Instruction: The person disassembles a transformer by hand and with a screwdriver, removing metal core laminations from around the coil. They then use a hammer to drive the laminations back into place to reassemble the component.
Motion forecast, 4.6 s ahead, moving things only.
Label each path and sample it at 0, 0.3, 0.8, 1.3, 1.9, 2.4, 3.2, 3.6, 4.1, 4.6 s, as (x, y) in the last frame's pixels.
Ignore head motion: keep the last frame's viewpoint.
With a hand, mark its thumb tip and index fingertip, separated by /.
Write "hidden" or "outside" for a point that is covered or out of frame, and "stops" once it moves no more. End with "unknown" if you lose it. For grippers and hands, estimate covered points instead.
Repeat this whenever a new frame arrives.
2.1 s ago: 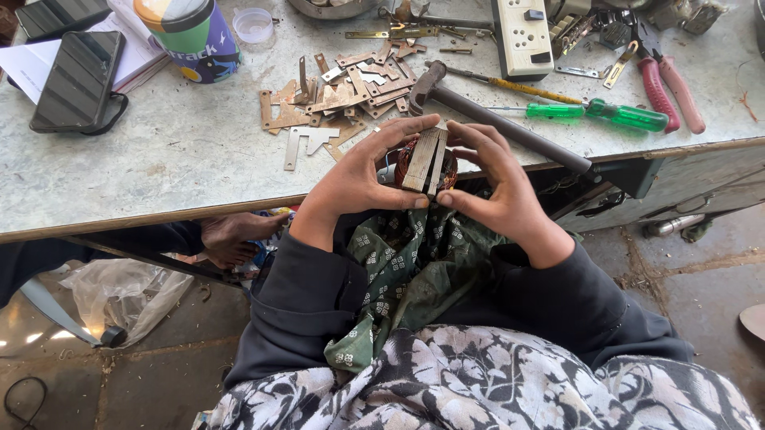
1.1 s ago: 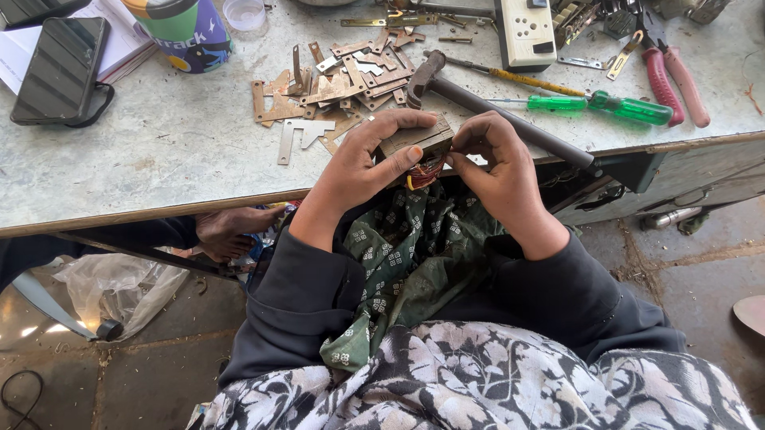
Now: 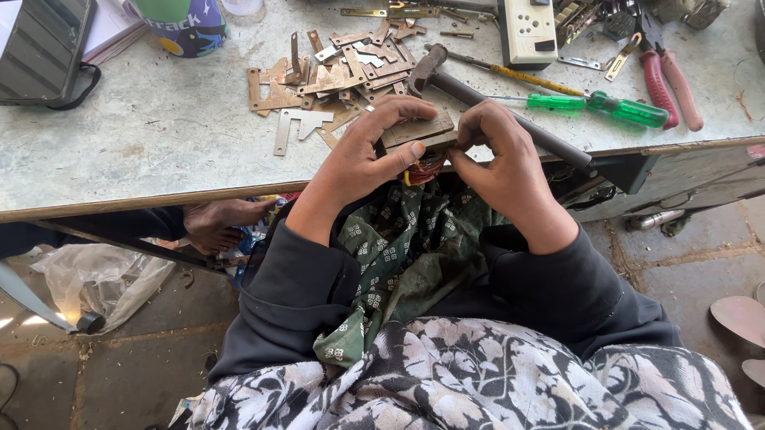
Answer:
transformer with laminated core and copper coil: (421, 140) (420, 146) (426, 154) (427, 152) (427, 146) (422, 153) (423, 166) (421, 164) (419, 156) (419, 131)
claw hammer with dark handle: (490, 107) (485, 106) (579, 89) (713, 227) (547, 224) (592, 212) (628, 184) (581, 207) (480, 105) (498, 120)
left hand: (420, 149)/(428, 112) (415, 145)/(425, 103) (416, 125)/(423, 127) (414, 127)/(432, 116) (415, 117)/(435, 104) (412, 122)/(433, 104) (418, 130)/(444, 108) (413, 133)/(439, 104) (410, 123)/(427, 85) (399, 92)/(399, 71)
right hand: (453, 158)/(462, 141) (506, 135)/(516, 106) (575, 144)/(582, 93) (639, 266)/(654, 225) (594, 277)/(576, 223) (608, 285)/(595, 224) (624, 279)/(619, 211) (601, 261)/(586, 200) (492, 132)/(474, 93) (391, 207)/(461, 114)

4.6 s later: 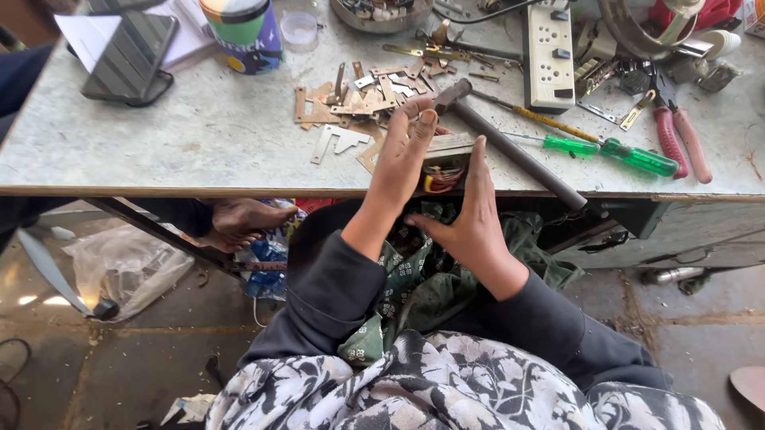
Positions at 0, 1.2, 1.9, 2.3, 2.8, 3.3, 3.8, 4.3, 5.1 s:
transformer with laminated core and copper coil: (446, 155) (527, 242) (533, 267) (532, 270) (574, 298) (583, 306) (547, 270) (549, 247) (506, 153)
left hand: (432, 119)/(432, 102) (520, 254)/(529, 204) (537, 324)/(503, 217) (551, 332)/(515, 227) (585, 362)/(568, 247) (594, 367)/(578, 258) (565, 308)/(533, 229) (529, 312)/(507, 221) (501, 175)/(497, 140)
right hand: (413, 222)/(486, 143) (537, 303)/(572, 196) (554, 330)/(572, 225) (553, 328)/(555, 222) (584, 349)/(586, 231) (600, 354)/(606, 232) (550, 333)/(571, 238) (555, 294)/(550, 219) (487, 186)/(523, 157)

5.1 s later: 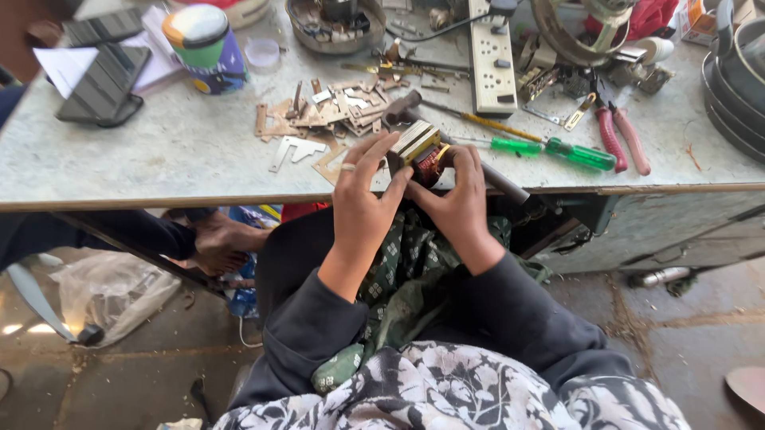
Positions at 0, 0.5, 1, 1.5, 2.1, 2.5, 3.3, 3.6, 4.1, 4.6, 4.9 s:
transformer with laminated core and copper coil: (417, 152) (418, 161) (414, 178) (415, 181) (418, 183) (413, 171) (408, 168) (429, 182) (426, 179) (418, 178) (405, 161)
claw hammer with dark handle: (454, 146) (451, 144) (556, 224) (513, 240) (586, 237) (569, 224) (502, 240) (660, 267) (578, 229) (546, 214) (534, 205)
left hand: (408, 169)/(399, 138) (399, 171)/(398, 141) (400, 185)/(398, 154) (402, 185)/(403, 156) (405, 188)/(406, 160) (404, 176)/(391, 155) (417, 206)/(402, 138) (431, 217)/(419, 155) (430, 215)/(415, 152) (419, 196)/(406, 139) (402, 155)/(397, 127)
right hand: (412, 183)/(439, 156) (466, 165)/(466, 124) (557, 253)/(558, 202) (545, 265)/(540, 229) (569, 261)/(571, 207) (560, 251)/(582, 195) (508, 275)/(512, 224) (591, 290)/(603, 253) (571, 272)/(582, 229) (553, 242)/(562, 192) (527, 233)/(537, 187)

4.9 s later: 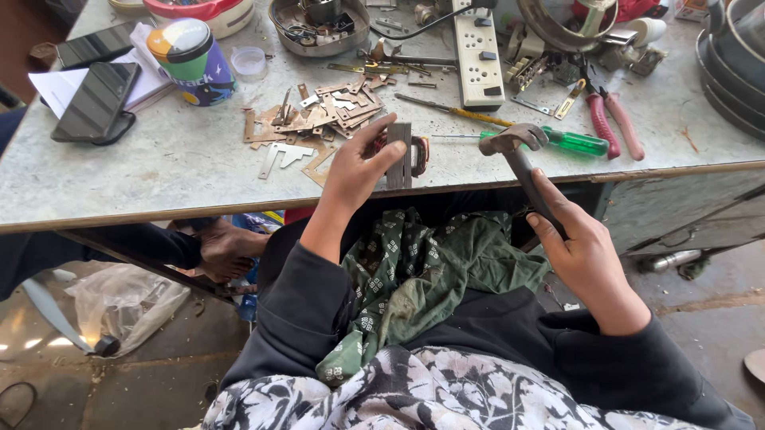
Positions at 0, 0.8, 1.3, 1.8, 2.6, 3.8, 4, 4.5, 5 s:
transformer with laminated core and copper coil: (403, 155) (409, 167) (416, 176) (418, 173) (419, 179) (398, 148) (396, 159) (402, 170) (407, 172)
claw hammer with dark handle: (534, 191) (528, 223) (589, 227) (515, 213) (576, 200) (567, 234) (560, 237) (526, 243) (488, 208)
left hand: (398, 149)/(392, 121) (386, 174)/(396, 142) (392, 168)/(403, 142) (395, 170)/(406, 143) (395, 174)/(407, 149) (409, 175)/(390, 110) (384, 171)/(372, 116) (400, 162)/(398, 138) (405, 144)/(412, 130)
right hand: (530, 220)/(538, 172) (527, 253)/(531, 202) (551, 253)/(553, 211) (549, 263)/(524, 210) (543, 254)/(526, 202) (565, 267)/(573, 217) (559, 269)/(566, 219) (530, 272)/(528, 220) (530, 239)/(521, 189)

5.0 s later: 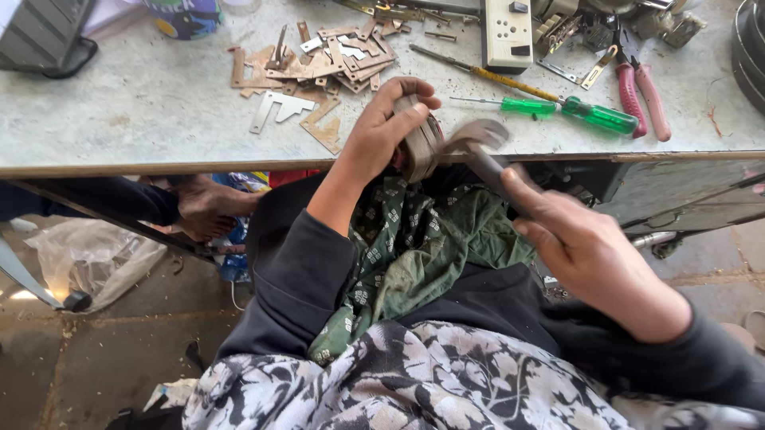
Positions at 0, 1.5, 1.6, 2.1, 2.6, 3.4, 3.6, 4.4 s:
transformer with laminated core and copper coil: (418, 141) (414, 154) (416, 157) (430, 131) (425, 121) (421, 126) (421, 123) (412, 133)
claw hammer with dark handle: (508, 188) (581, 203) (580, 205) (562, 205) (591, 176) (548, 182) (584, 135) (460, 116)
left hand: (419, 109)/(428, 93) (412, 177)/(416, 124) (420, 188)/(415, 126) (443, 179)/(413, 100) (439, 160)/(403, 87) (421, 161)/(403, 90) (419, 161)/(401, 91) (431, 169)/(396, 101)
right hand: (550, 223)/(547, 170) (571, 237)/(587, 180) (569, 242)/(585, 185) (567, 240)/(576, 184) (601, 217)/(603, 158) (562, 218)/(558, 160) (572, 174)/(581, 114) (463, 103)/(455, 85)

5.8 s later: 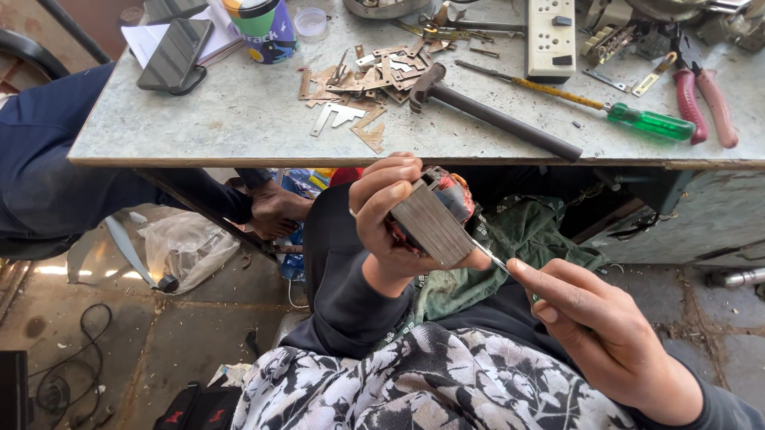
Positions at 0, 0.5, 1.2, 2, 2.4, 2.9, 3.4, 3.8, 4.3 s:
transformer with laminated core and copper coil: (433, 216) (434, 220) (439, 221) (442, 225) (454, 186) stops
small green-handled screwdriver: (514, 275) (519, 272) (527, 272) (511, 269) (500, 237) (511, 232) (503, 240) (505, 242) (536, 232)
left hand: (491, 268)/(403, 189) (491, 257)/(409, 207) (489, 255)/(422, 217) (496, 268)/(417, 204) (449, 210)/(433, 142) (433, 186)/(438, 143) (466, 208)/(425, 146) (476, 219)/(428, 153) (439, 189)/(445, 139)
right hand: (539, 310)/(514, 261) (553, 318)/(520, 265) (565, 320)/(525, 264) (546, 310)/(509, 254) (522, 261)/(506, 222) (531, 269)/(509, 225) (520, 274)/(500, 224) (517, 273)/(501, 222) (553, 257)/(528, 212)

